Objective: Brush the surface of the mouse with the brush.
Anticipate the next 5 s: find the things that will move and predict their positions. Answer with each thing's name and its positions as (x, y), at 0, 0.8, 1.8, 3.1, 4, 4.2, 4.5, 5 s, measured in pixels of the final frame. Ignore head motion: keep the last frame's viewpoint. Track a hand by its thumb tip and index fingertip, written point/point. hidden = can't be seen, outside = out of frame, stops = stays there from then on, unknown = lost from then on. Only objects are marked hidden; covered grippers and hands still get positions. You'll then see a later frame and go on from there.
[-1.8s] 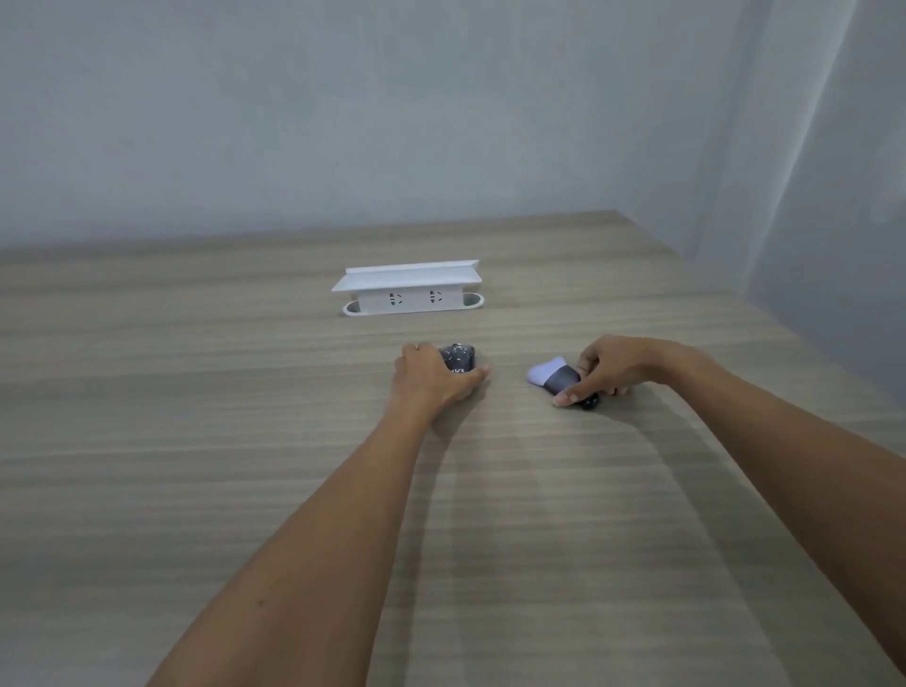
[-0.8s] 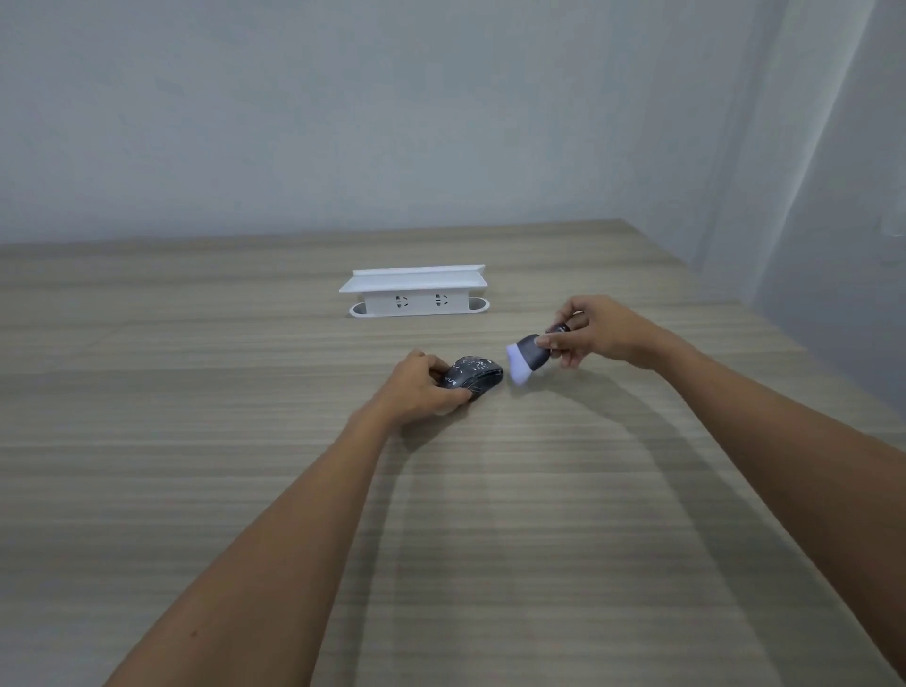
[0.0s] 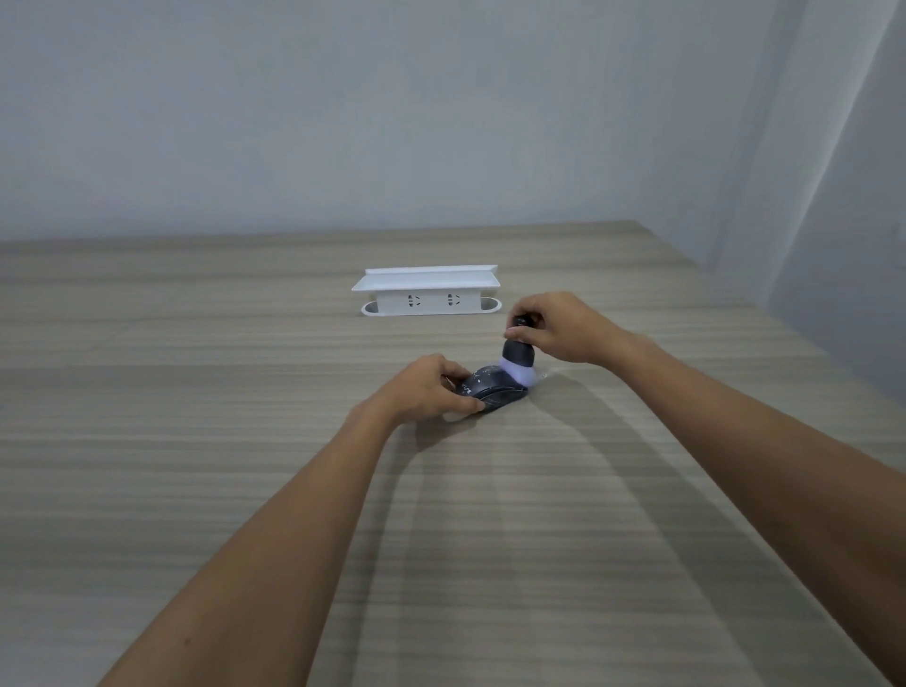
dark-handled brush with lavender bristles: (520, 351) (480, 358) (488, 351) (517, 355) (507, 352) (513, 356) (507, 351) (517, 353)
right hand: (509, 331)/(512, 332) (469, 333)/(472, 335) (473, 327)/(481, 330) (505, 332)/(515, 338) (501, 328)/(511, 335) (506, 332)/(519, 339) (494, 327)/(506, 330) (499, 329)/(506, 327)

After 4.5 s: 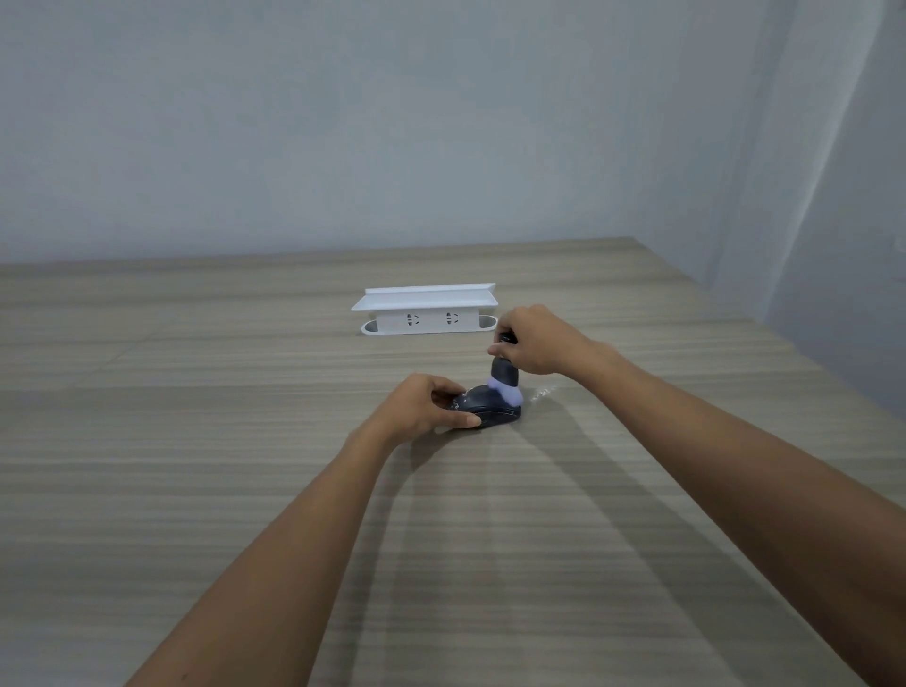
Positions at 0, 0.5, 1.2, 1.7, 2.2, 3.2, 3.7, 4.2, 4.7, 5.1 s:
dark-handled brush with lavender bristles: (505, 370) (515, 372) (496, 377) (519, 385) (527, 394) (526, 398) (527, 392) (522, 388) (525, 385) (532, 383)
left hand: (477, 423)/(468, 399) (477, 423)/(467, 401) (478, 420)/(470, 410) (474, 414)/(473, 412) (476, 412)/(469, 413) (481, 409)/(462, 413) (479, 409)/(459, 419) (479, 407)/(463, 412) stops
right hand: (492, 347)/(504, 349) (497, 348)/(504, 346) (485, 352)/(497, 356) (517, 370)/(526, 368) (535, 391)/(551, 391) (536, 393)/(552, 396) (535, 387)/(551, 389) (531, 379)/(546, 381) (534, 376)/(547, 379) (539, 373)/(551, 374)

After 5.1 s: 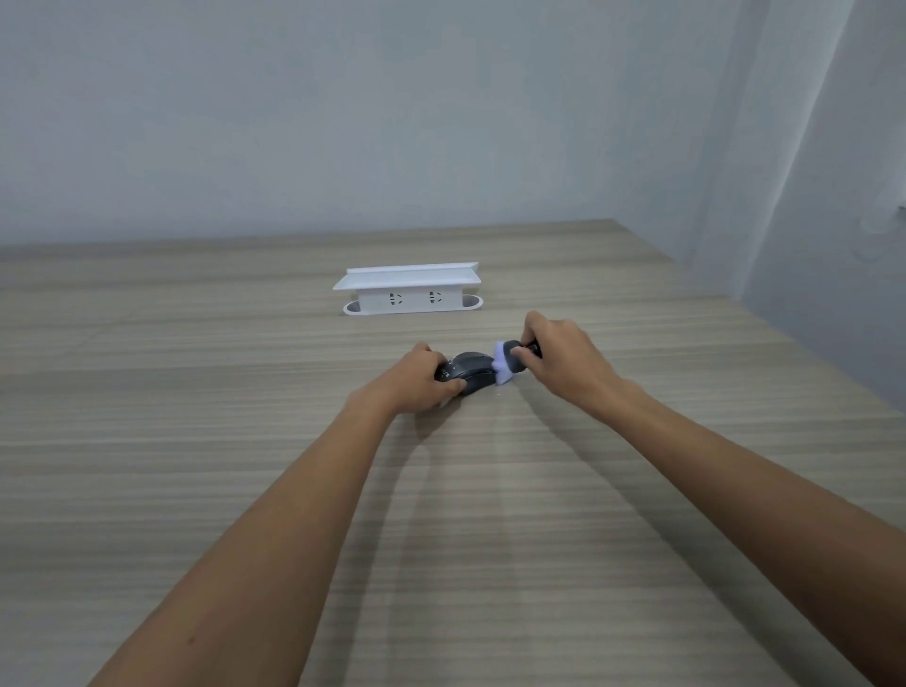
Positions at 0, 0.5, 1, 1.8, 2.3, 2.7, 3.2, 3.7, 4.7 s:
dark-handled brush with lavender bristles: (514, 356) (501, 355) (519, 342) (509, 359) (514, 352) (509, 342) (498, 337) (509, 352) (499, 350)
left hand: (462, 381)/(448, 382) (461, 382)/(448, 382) (456, 385)/(458, 361) (444, 360)/(436, 354) (499, 368)/(459, 377) (484, 387)/(457, 384) (469, 399)/(462, 382) (462, 399)/(467, 380) (458, 399)/(466, 373)
right hand: (521, 346)/(533, 347) (504, 345)/(514, 341) (526, 326)/(522, 326) (516, 342)/(516, 344) (520, 337)/(518, 334) (507, 327)/(516, 318) (494, 315)/(506, 315) (501, 328)/(510, 330) (492, 326)/(501, 328)

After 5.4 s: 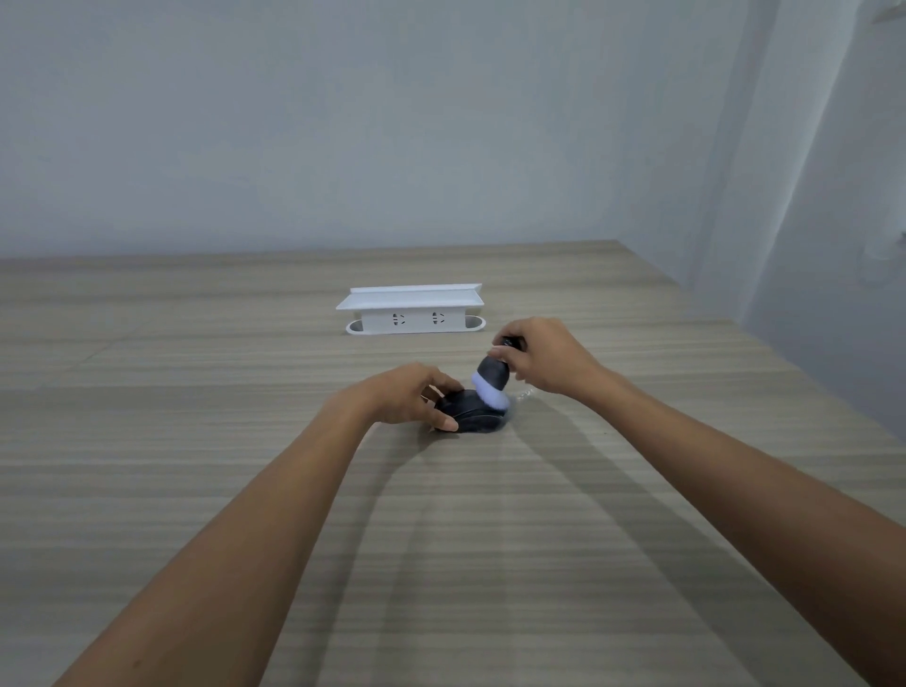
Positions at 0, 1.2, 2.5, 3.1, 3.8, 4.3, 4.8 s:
dark-handled brush with lavender bristles: (495, 373) (478, 372) (506, 380) (516, 377) (524, 403) (520, 401) (518, 410)
left hand: (455, 425)/(464, 394) (451, 428)/(458, 388) (462, 426)/(461, 397) (480, 406)/(467, 387) (475, 407)/(487, 386) stops
right hand: (492, 346)/(498, 354) (477, 344)/(478, 353) (503, 351)/(505, 359) (525, 358)/(531, 357) (542, 403)/(544, 410) (538, 403)/(539, 408) (535, 410)/(537, 418)

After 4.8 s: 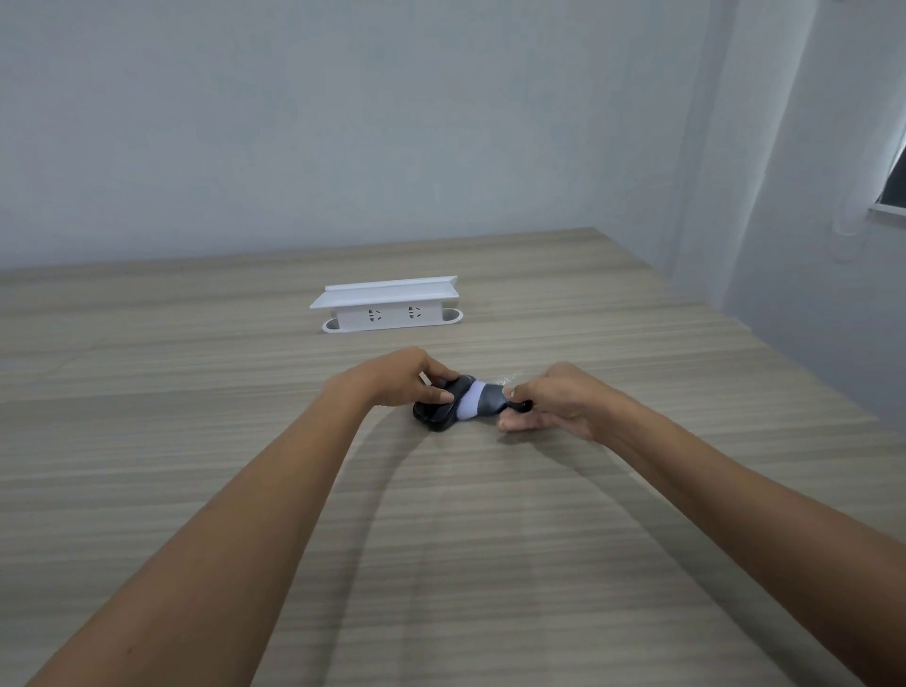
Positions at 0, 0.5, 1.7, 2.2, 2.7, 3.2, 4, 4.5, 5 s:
dark-handled brush with lavender bristles: (491, 399) (481, 410) (499, 385) (497, 384) (495, 383) (488, 394) (492, 397) (495, 391) (508, 376)
left hand: (447, 399)/(461, 382) (446, 400)/(459, 382) (445, 399)/(459, 380) (447, 398)/(459, 380) (448, 397)/(458, 379) (446, 399)/(457, 381) (444, 394)/(454, 379) (451, 394)/(450, 388) (408, 408)/(461, 375)
right hand: (508, 399)/(510, 406) (496, 405)/(497, 413) (516, 379)/(520, 391) (512, 379)/(518, 392) (508, 382)/(511, 387) (501, 386)/(503, 402) (510, 390)/(512, 407) (508, 378)/(511, 399) (521, 363)/(532, 369)

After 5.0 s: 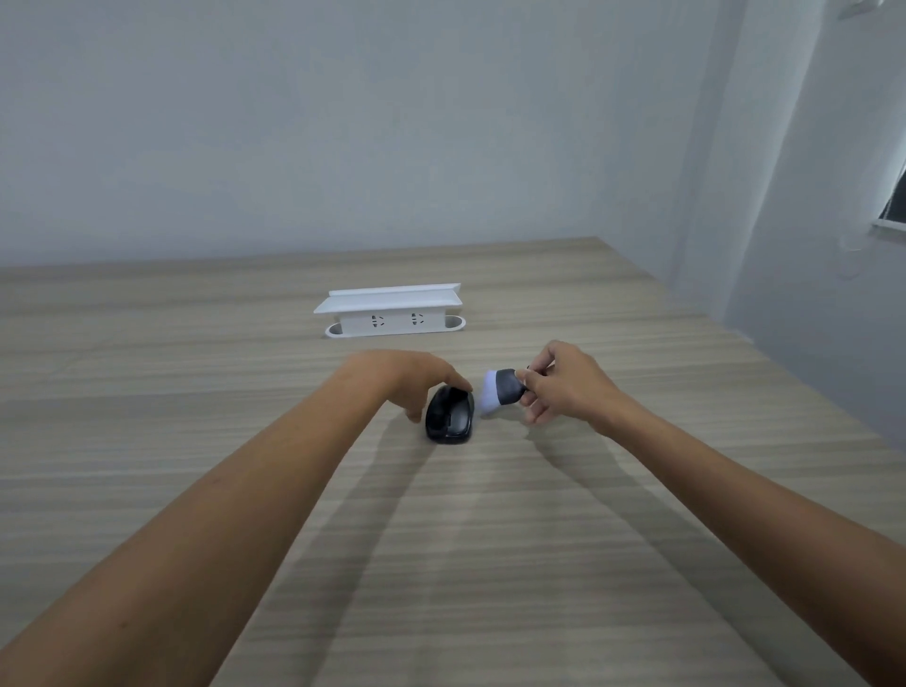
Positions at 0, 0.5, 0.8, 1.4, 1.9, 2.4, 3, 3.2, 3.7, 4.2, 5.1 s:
dark-handled brush with lavender bristles: (510, 385) (497, 385) (478, 384) (474, 393) (451, 392) (479, 391) (454, 393) (454, 391) (437, 389) (437, 387) (441, 380)
left hand: (410, 416)/(463, 383) (427, 435)/(433, 398) (435, 432)/(429, 400) (435, 431)/(422, 409) (433, 431)/(415, 416) (438, 431)/(423, 416) (438, 433)/(415, 420) (436, 433)/(413, 422) (441, 437)/(418, 421) (447, 437)/(422, 413) (449, 432)/(431, 414)
right hand: (523, 373)/(534, 379) (509, 367)/(523, 372) (481, 366)/(496, 366) (476, 371)/(487, 387) (452, 369)/(470, 387) (481, 370)/(491, 384) (451, 368)/(462, 378) (453, 367)/(464, 378) (443, 368)/(457, 384) (441, 366)/(458, 383) (443, 362)/(453, 369)

